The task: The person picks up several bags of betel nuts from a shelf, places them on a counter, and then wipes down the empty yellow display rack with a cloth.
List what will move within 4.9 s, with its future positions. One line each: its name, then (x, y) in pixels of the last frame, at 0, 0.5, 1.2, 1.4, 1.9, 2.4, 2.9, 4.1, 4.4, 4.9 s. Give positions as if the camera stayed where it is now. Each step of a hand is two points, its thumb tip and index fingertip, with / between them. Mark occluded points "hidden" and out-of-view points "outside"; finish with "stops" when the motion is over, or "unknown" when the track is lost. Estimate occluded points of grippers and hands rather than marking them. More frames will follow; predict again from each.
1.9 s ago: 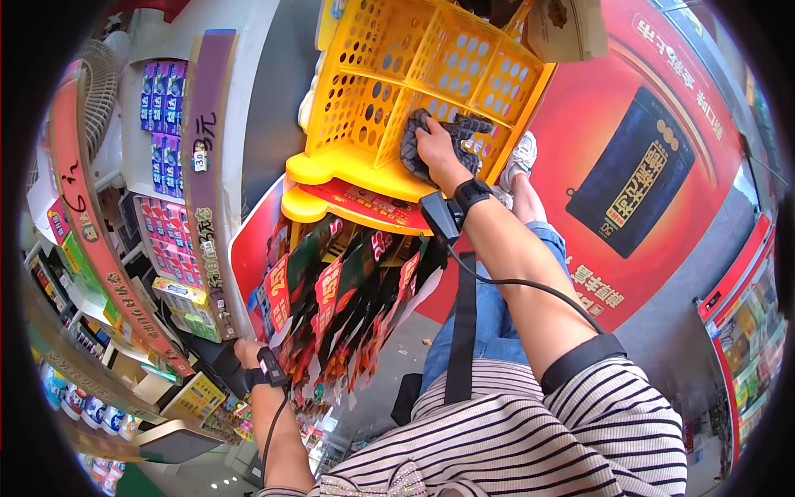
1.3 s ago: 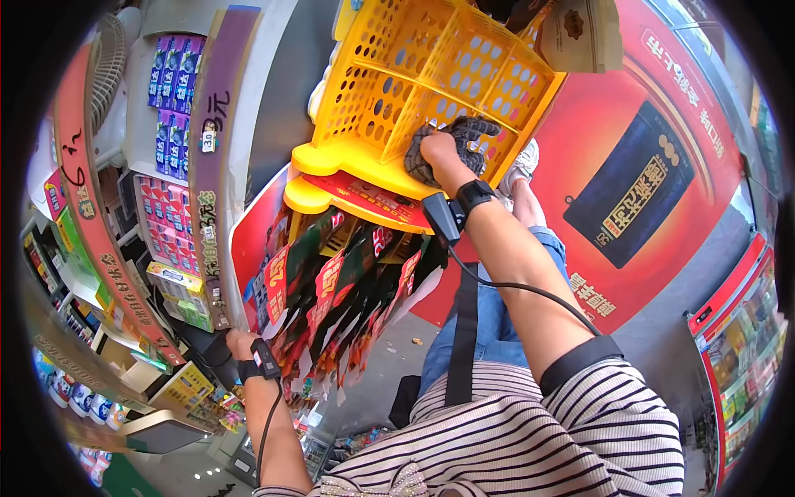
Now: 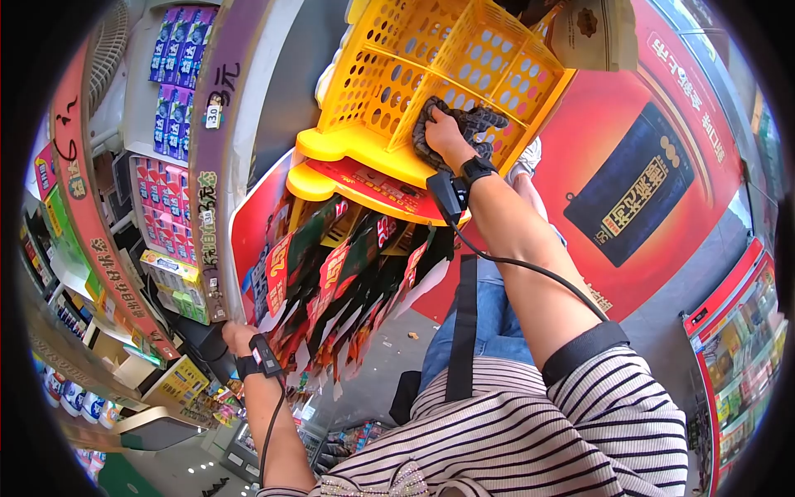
dark gray cloth: (465, 129) (465, 130) (463, 129) (460, 128) (458, 126) (464, 125) (439, 123) (438, 123) (470, 116) (479, 124)
left hand: (238, 326)/(240, 330) (247, 327)/(241, 331) (244, 327)/(239, 330) (243, 327)/(240, 331) (241, 327)/(240, 330) (248, 328)/(238, 329) (233, 316)/(231, 317) (250, 329)/(242, 330) stops
right hand: (425, 123)/(430, 104) (425, 129)/(429, 116) (424, 133)/(423, 129) (419, 138)/(423, 136) (423, 144)/(419, 138) (417, 139)/(416, 138) (436, 107)/(438, 94) (432, 107)/(441, 98) (422, 114)/(434, 96) (417, 142)/(420, 144)

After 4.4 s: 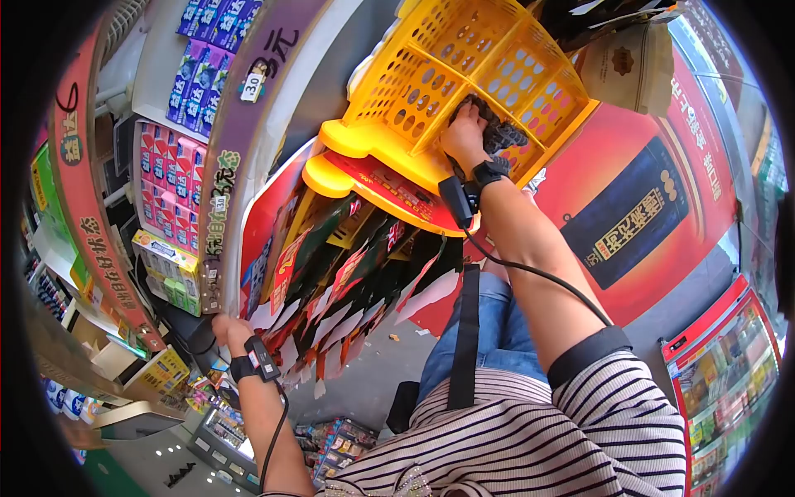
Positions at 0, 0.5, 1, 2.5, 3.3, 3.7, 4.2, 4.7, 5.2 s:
dark gray cloth: (494, 130) (503, 140) (595, 225) (514, 155) (531, 163) stops
left hand: (240, 322)/(231, 321) (242, 324)/(232, 321) (238, 324)/(231, 322) (237, 321)/(229, 323) (235, 324)/(222, 324) (230, 317)/(224, 320) (216, 313)/(224, 314) (215, 315)/(222, 318) (226, 316)/(226, 321)
right hand: (447, 122)/(461, 105) (438, 149)/(439, 151) (610, 217)/(603, 210) (494, 142)/(509, 132) (490, 162)/(501, 137) (492, 145)/(512, 133) (498, 148)/(518, 140) (484, 159)/(496, 154) (502, 148)/(516, 130)

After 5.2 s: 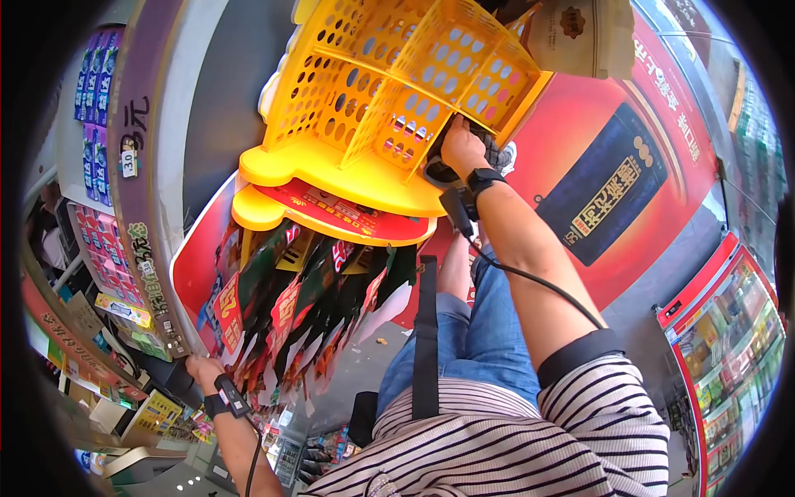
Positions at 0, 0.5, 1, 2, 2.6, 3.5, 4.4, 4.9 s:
dark gray cloth: (479, 147) (479, 154) (479, 167) (618, 179) (490, 118) (495, 113) stops
left hand: (201, 353)/(202, 357) (195, 355)/(202, 357) (195, 351)/(201, 350) (208, 350)/(201, 356) (199, 356)/(198, 358) (181, 358)/(187, 354) (181, 353)/(186, 349) (184, 353)/(189, 348)
right hand: (447, 141)/(462, 118) (435, 148)/(472, 142) (431, 161)/(434, 161) (652, 194)/(635, 177) (500, 137)/(491, 126) (449, 180)/(440, 165) (444, 155)/(436, 145) (451, 150)/(445, 140)

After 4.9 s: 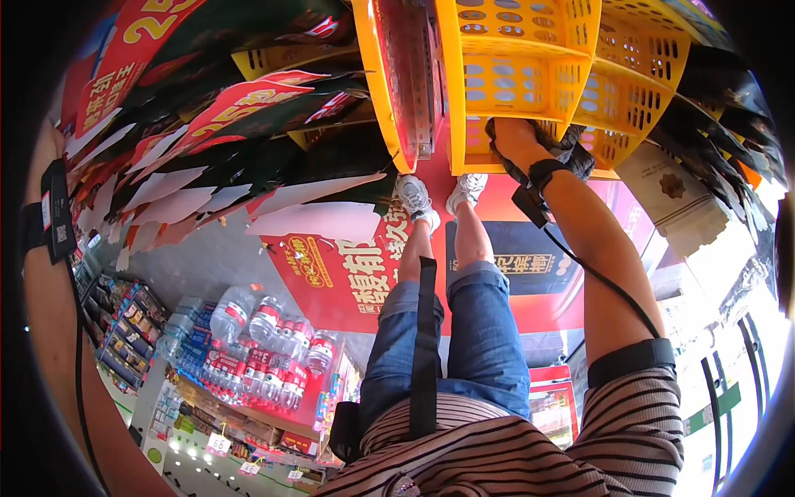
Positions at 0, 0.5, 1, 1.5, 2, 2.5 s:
right hand: (493, 130)/(495, 118) (490, 140)/(494, 116) (486, 143)/(492, 122) (490, 141)/(496, 126) (506, 137)/(508, 134) (494, 122)/(502, 113)

